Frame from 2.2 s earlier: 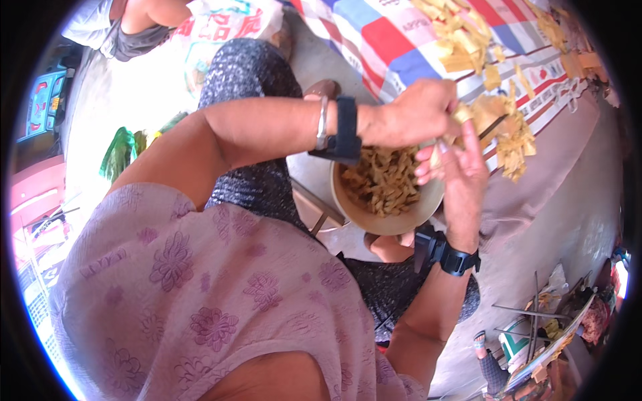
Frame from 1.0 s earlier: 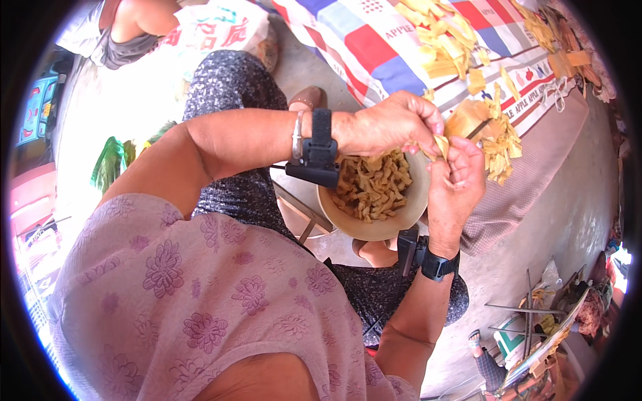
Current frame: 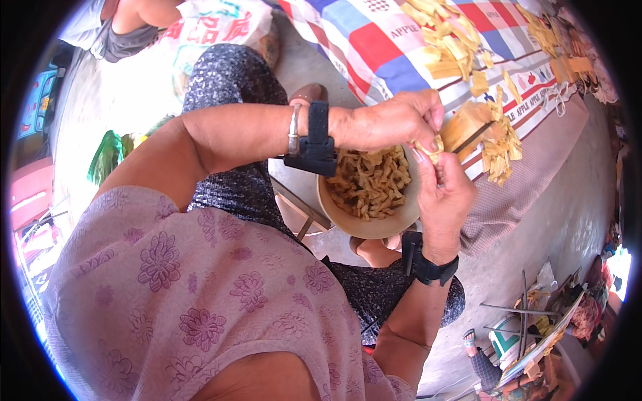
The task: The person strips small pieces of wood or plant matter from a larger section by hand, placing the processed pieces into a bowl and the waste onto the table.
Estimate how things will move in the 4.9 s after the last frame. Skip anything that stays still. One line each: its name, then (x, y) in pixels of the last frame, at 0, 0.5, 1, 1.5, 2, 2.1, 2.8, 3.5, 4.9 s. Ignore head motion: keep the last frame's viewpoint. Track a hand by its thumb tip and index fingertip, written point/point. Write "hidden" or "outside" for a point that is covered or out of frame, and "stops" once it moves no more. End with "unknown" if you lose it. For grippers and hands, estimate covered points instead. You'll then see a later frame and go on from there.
long pale yellow strip: (432, 150) (427, 160) (437, 157) (437, 161) (462, 139) (470, 132) (453, 147) (502, 178) (422, 145)
left hand: (437, 146)/(436, 132) (430, 159)/(435, 155) (428, 139)/(419, 153) (419, 151)/(416, 156) (447, 115)/(438, 123) (463, 112)/(449, 115) (448, 153)/(437, 153) (488, 166)/(484, 163) (448, 154)/(443, 151)
right hand: (419, 157)/(432, 163) (448, 157)/(439, 184) (454, 170)/(462, 166) (435, 168)/(447, 160) (482, 159)/(485, 159) (489, 154)/(492, 154) (459, 146)/(463, 149) (511, 214)/(495, 192) (453, 158)/(456, 144)

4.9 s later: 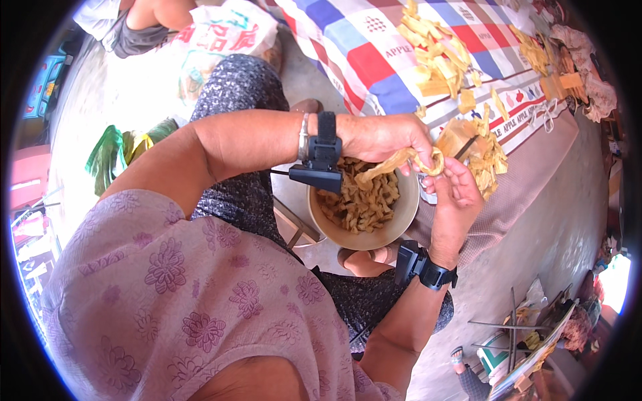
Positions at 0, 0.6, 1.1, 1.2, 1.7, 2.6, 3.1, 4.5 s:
long pale yellow strip: (409, 157) (431, 157) (424, 164) (423, 167) (424, 171) (420, 181) (427, 169) (454, 149)
left hand: (433, 165)/(429, 163) (427, 161)/(433, 154) (419, 173)/(421, 167) (418, 174)/(422, 168) (420, 171)/(417, 171) (434, 165)/(415, 181) (419, 147)/(396, 152) (446, 132)/(429, 139)
right hand: (439, 170)/(442, 157) (428, 171)/(437, 155) (430, 177)/(432, 172) (428, 176)/(430, 172) (412, 177)/(424, 181) (431, 179)/(427, 203) (460, 186)/(448, 205) (476, 174)/(477, 172)

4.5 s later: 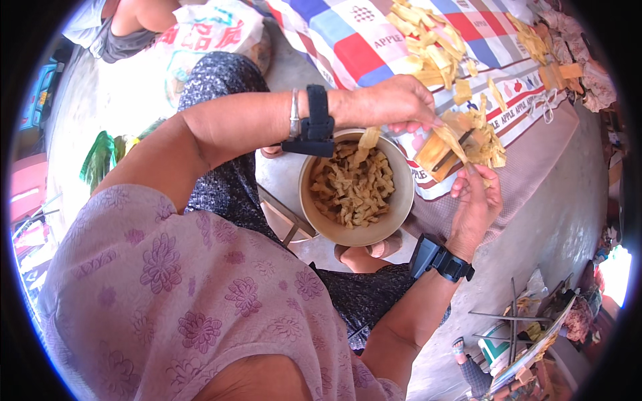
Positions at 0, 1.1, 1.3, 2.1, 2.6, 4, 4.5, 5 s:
long pale yellow strip: (449, 141) (469, 145) (427, 169) (454, 179) (439, 148) (424, 155) (423, 157) (416, 161)
left hand: (441, 124)/(422, 132) (469, 128)/(463, 130) (427, 155)/(407, 151) (454, 168)/(443, 163) (429, 152)/(422, 138) (419, 159)/(422, 148) (420, 158)/(425, 153) (413, 160)/(412, 155)
right hand: (473, 168)/(474, 166) (428, 169)/(437, 174) (445, 172)/(449, 175) (473, 193)/(455, 188) (432, 164)/(434, 143) (420, 166)/(440, 147) (426, 163)/(432, 155) (410, 168)/(418, 168)

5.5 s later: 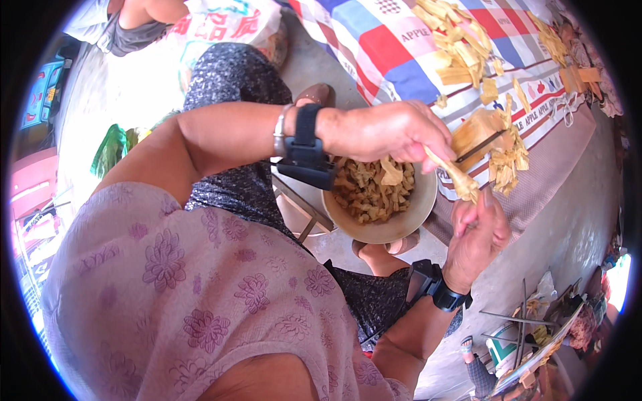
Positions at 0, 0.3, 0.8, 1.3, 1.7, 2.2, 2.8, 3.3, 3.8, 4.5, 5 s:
long pale yellow strip: (454, 175) (447, 168) (444, 176) (462, 148) (477, 141) (457, 170) (489, 178) (449, 144) (449, 157) stops
left hand: (443, 167)/(439, 173) (435, 146)/(424, 156) (427, 164)/(420, 165) (454, 123)/(433, 131) (464, 126)/(454, 122) (447, 175)/(443, 169) (482, 170)/(479, 169) (442, 156)/(436, 147) (456, 154)/(453, 157) (449, 159)/(452, 151) (447, 164)/(448, 157)
right hand: (480, 191)/(464, 218) (475, 188)/(469, 185) (439, 182)/(455, 173) (486, 177)/(492, 176) (490, 162)/(494, 163) (474, 163)/(480, 159) (512, 211)/(495, 195) (437, 168)/(451, 140) (459, 164)/(457, 158) (452, 170)/(468, 152) (453, 166)/(453, 157)

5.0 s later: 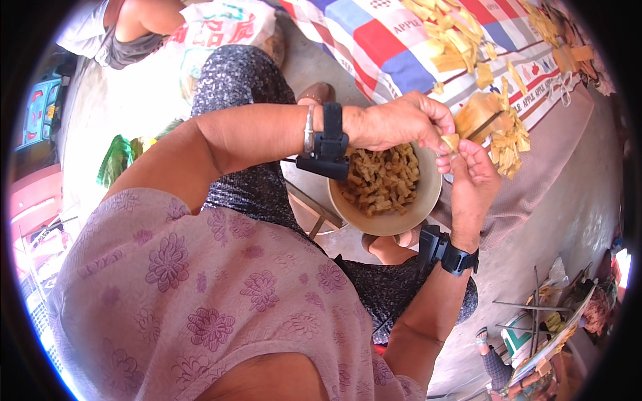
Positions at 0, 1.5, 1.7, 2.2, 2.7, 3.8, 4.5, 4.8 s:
long pale yellow strip: (450, 142) (430, 152) (448, 163) (444, 156) (442, 156) (456, 124) (414, 173) (454, 179)
left hand: (449, 148)/(449, 142) (435, 151)/(429, 155) (440, 156)/(451, 161) (434, 140)/(431, 149) (433, 149)/(430, 154) (445, 108)/(430, 103) (448, 192)/(428, 194) (436, 163)/(432, 149)
right hand: (455, 151)/(454, 142) (445, 154)/(439, 177) (470, 160)/(459, 188) (466, 162)/(466, 160) (446, 167)/(456, 158) (482, 158)/(486, 157) (476, 174)/(473, 165) (483, 182)/(472, 184)

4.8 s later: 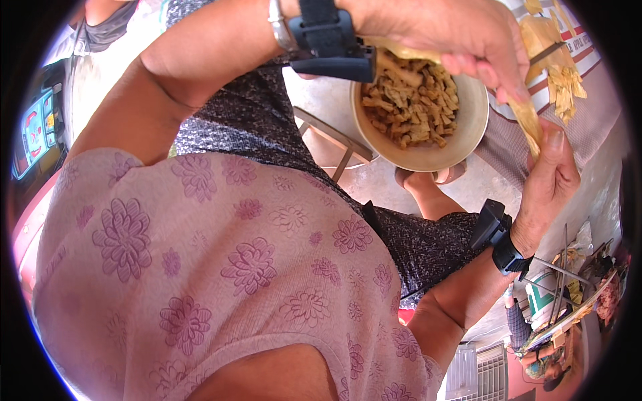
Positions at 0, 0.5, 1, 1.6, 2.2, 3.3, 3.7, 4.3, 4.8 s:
long pale yellow strip: (522, 112) (538, 99) (518, 43) (486, 67) (513, 72) (488, 79) (515, 75) (540, 96) (522, 94)
left hand: (507, 86)/(497, 67) (521, 92)/(521, 97) (514, 58)/(498, 39) (511, 79)/(505, 70) (511, 81)/(511, 75) (492, 74)/(484, 77) (476, 61)/(491, 58) (520, 80)/(484, 84) (512, 74)/(491, 85)
right hand: (554, 124)/(536, 123) (547, 106)/(540, 79) (490, 78)/(508, 44) (516, 86)/(519, 66) (511, 81)/(520, 65) (512, 75)/(502, 96) (560, 102)/(544, 120) (512, 89)/(529, 85) (507, 91)/(522, 82)

